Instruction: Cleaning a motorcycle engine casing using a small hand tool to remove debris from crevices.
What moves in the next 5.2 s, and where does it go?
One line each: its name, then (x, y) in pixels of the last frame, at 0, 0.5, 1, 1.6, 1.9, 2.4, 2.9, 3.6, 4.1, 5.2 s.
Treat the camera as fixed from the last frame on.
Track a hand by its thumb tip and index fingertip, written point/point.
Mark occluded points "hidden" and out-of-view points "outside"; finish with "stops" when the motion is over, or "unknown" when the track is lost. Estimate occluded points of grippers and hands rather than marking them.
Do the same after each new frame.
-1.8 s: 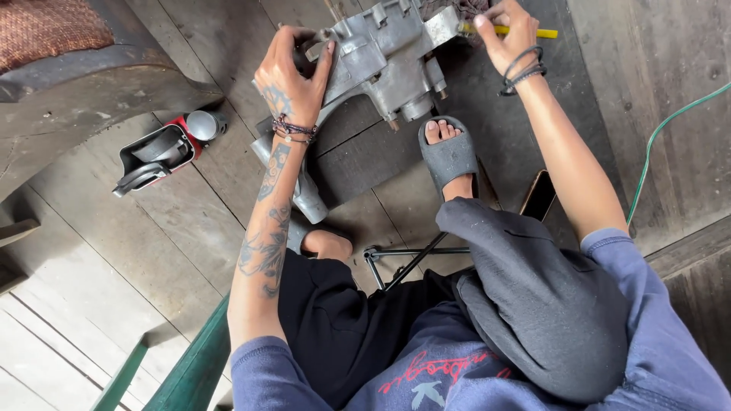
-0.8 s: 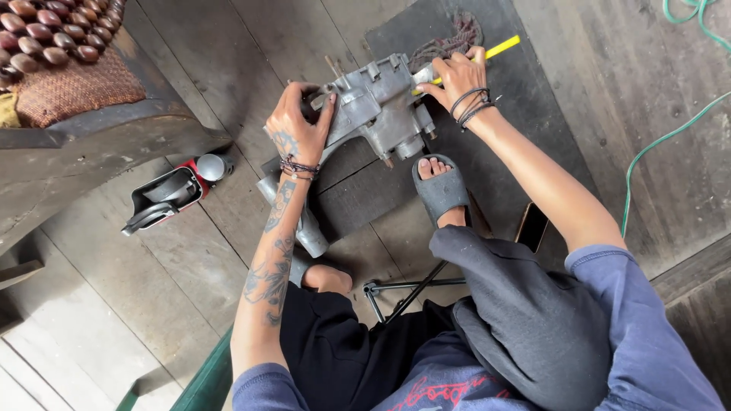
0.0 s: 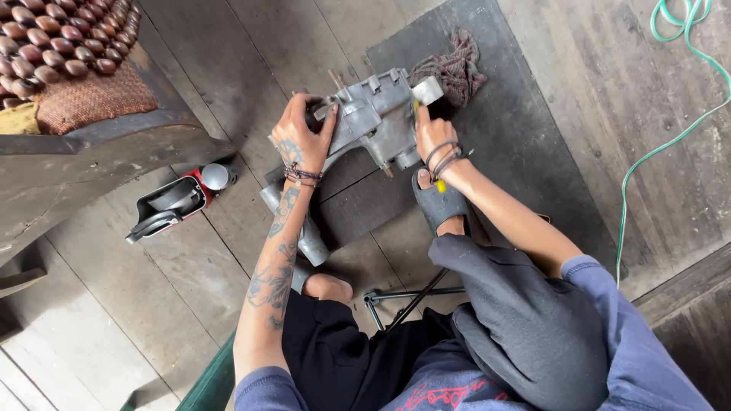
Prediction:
small yellow wire brush: (428, 145) (410, 144) (412, 140) (405, 144) (414, 122) (394, 118) (423, 109) (420, 110) (412, 106) (391, 108)
left hand: (335, 105)/(320, 103) (334, 105)/(320, 103) (334, 101)/(319, 99) (330, 96)/(316, 91) (330, 102)/(315, 98) (328, 98)/(313, 95) (327, 96)/(312, 93) (326, 97)/(311, 95) (326, 97)/(311, 94) (320, 93)/(305, 90)
right hand: (416, 121)/(421, 117) (404, 119)/(412, 116) (405, 113)/(413, 106) (404, 113)/(410, 105) (407, 104)/(402, 92) (390, 103)/(381, 94) (415, 97)/(411, 88) (414, 92)/(406, 83) (403, 89)/(398, 80) (381, 92)/(373, 83)

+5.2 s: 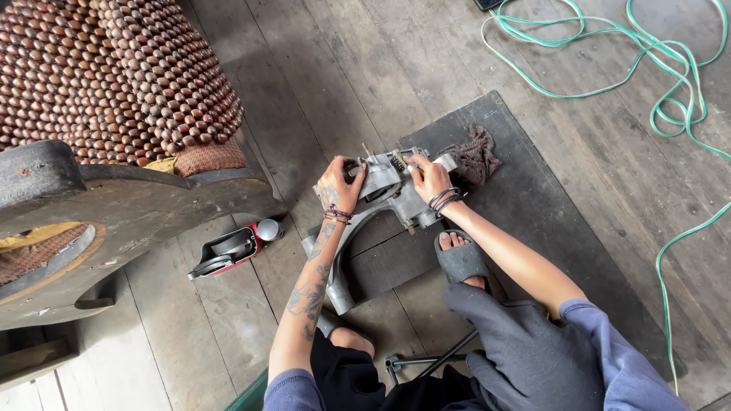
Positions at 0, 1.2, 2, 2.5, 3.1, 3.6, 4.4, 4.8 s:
small yellow wire brush: (419, 180) (419, 186) (415, 179) (430, 184) (419, 184) (432, 177) (436, 178) (415, 177)
right hand: (410, 168)/(405, 162) (409, 175)/(403, 168) (406, 167)/(400, 162) (423, 173)/(417, 168) (409, 174)/(405, 168) (425, 168)/(420, 162) (427, 168)/(421, 162) (409, 168)/(403, 162)

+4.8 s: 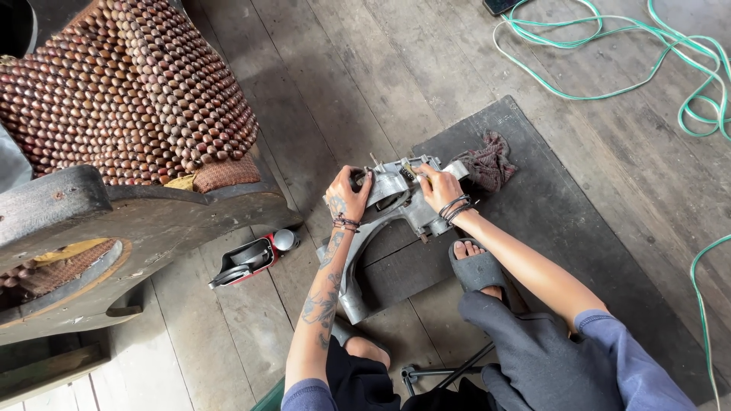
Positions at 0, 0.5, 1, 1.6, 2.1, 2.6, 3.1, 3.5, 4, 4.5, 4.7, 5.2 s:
small yellow wire brush: (428, 187) (434, 191) (439, 194) (451, 187) (442, 188) (432, 191) (444, 191) (445, 191) (445, 190) (440, 195) (454, 190) (450, 192)
right hand: (421, 179)/(416, 173) (429, 181)/(424, 174) (432, 185)/(427, 178) (445, 178)/(440, 172) (433, 180)/(428, 173) (424, 181)/(417, 174) (438, 182)/(432, 175) (437, 183)/(432, 177) (436, 180)/(431, 174) (432, 186)/(426, 179) (445, 181)/(441, 175) (444, 182)/(438, 175)

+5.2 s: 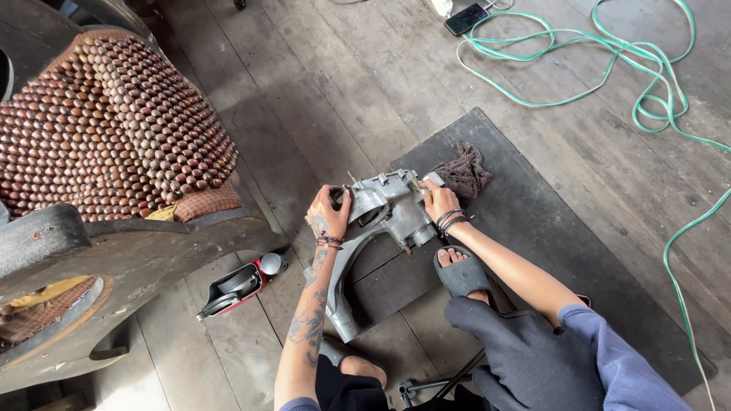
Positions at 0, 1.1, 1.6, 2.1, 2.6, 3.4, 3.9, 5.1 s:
small yellow wire brush: (432, 202) (414, 202) (438, 168) (406, 155) (420, 164) (431, 157) (433, 166) (421, 175)
left hand: (348, 192)/(339, 192) (352, 194)/(330, 182) (353, 198)/(326, 193) (354, 188)/(314, 180) (359, 197)/(321, 193) (352, 204)/(316, 196) (358, 207)/(322, 198) (346, 217)/(310, 209)
right hand: (425, 194)/(419, 187) (404, 193)/(399, 187) (421, 171)/(416, 163) (377, 170)/(384, 163) (389, 174)/(395, 167) (404, 174)/(409, 166) (394, 171)/(406, 167) (386, 187)/(399, 178)

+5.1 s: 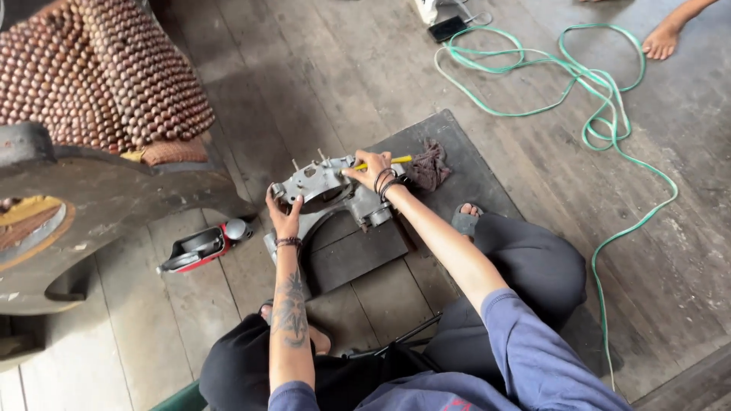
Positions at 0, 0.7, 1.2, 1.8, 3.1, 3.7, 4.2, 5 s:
silver metal engine casing: (330, 201) (347, 196) (332, 196) (332, 194) (341, 192) stops
small yellow wire brush: (376, 166) (378, 154) (375, 146) (375, 157) (339, 159) (338, 149) (366, 151) (397, 184)
left hand: (301, 195)/(269, 184) (318, 190)/(288, 177) (309, 184)/(279, 170) (310, 180)/(279, 167) (298, 187)/(292, 168) (310, 183)/(287, 170) stops
right hand: (341, 172)/(356, 166) (348, 163)/(356, 157) (347, 160)/(351, 153) (347, 165)/(354, 159) (322, 174)/(324, 170) (330, 148)/(327, 142) (349, 159)/(349, 157) (391, 186)/(387, 180)

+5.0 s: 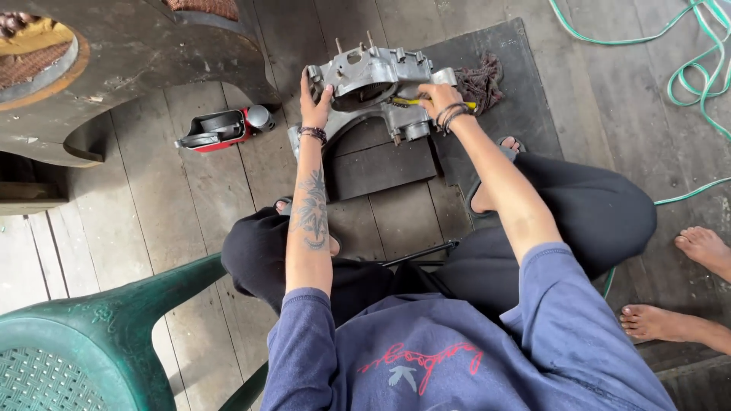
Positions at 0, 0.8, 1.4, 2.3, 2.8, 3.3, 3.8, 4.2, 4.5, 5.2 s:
silver metal engine casing: (367, 104) (365, 106) (361, 105) (358, 111) (358, 112) (346, 117) stops
small yellow wire brush: (432, 104) (437, 111) (447, 120) (455, 109) (419, 103) (407, 121) (412, 130) (414, 134) (411, 132) (413, 127)
left hand: (331, 87)/(307, 66) (329, 88)/(306, 67) (324, 87)/(301, 67) (321, 89)/(296, 71) (322, 87)/(295, 76) (306, 93)/(282, 86) (308, 97)/(279, 75) (305, 110)/(306, 81) (317, 122)/(303, 76) (316, 122)/(303, 81)
right hand: (424, 104)/(421, 98) (422, 117)/(426, 115) (435, 125)/(437, 124) (443, 116)/(445, 113) (410, 111)/(406, 103) (399, 120)/(399, 116) (403, 128)/(406, 126) (402, 133)/(406, 132) (399, 131)/(403, 132) (401, 131)/(400, 120)

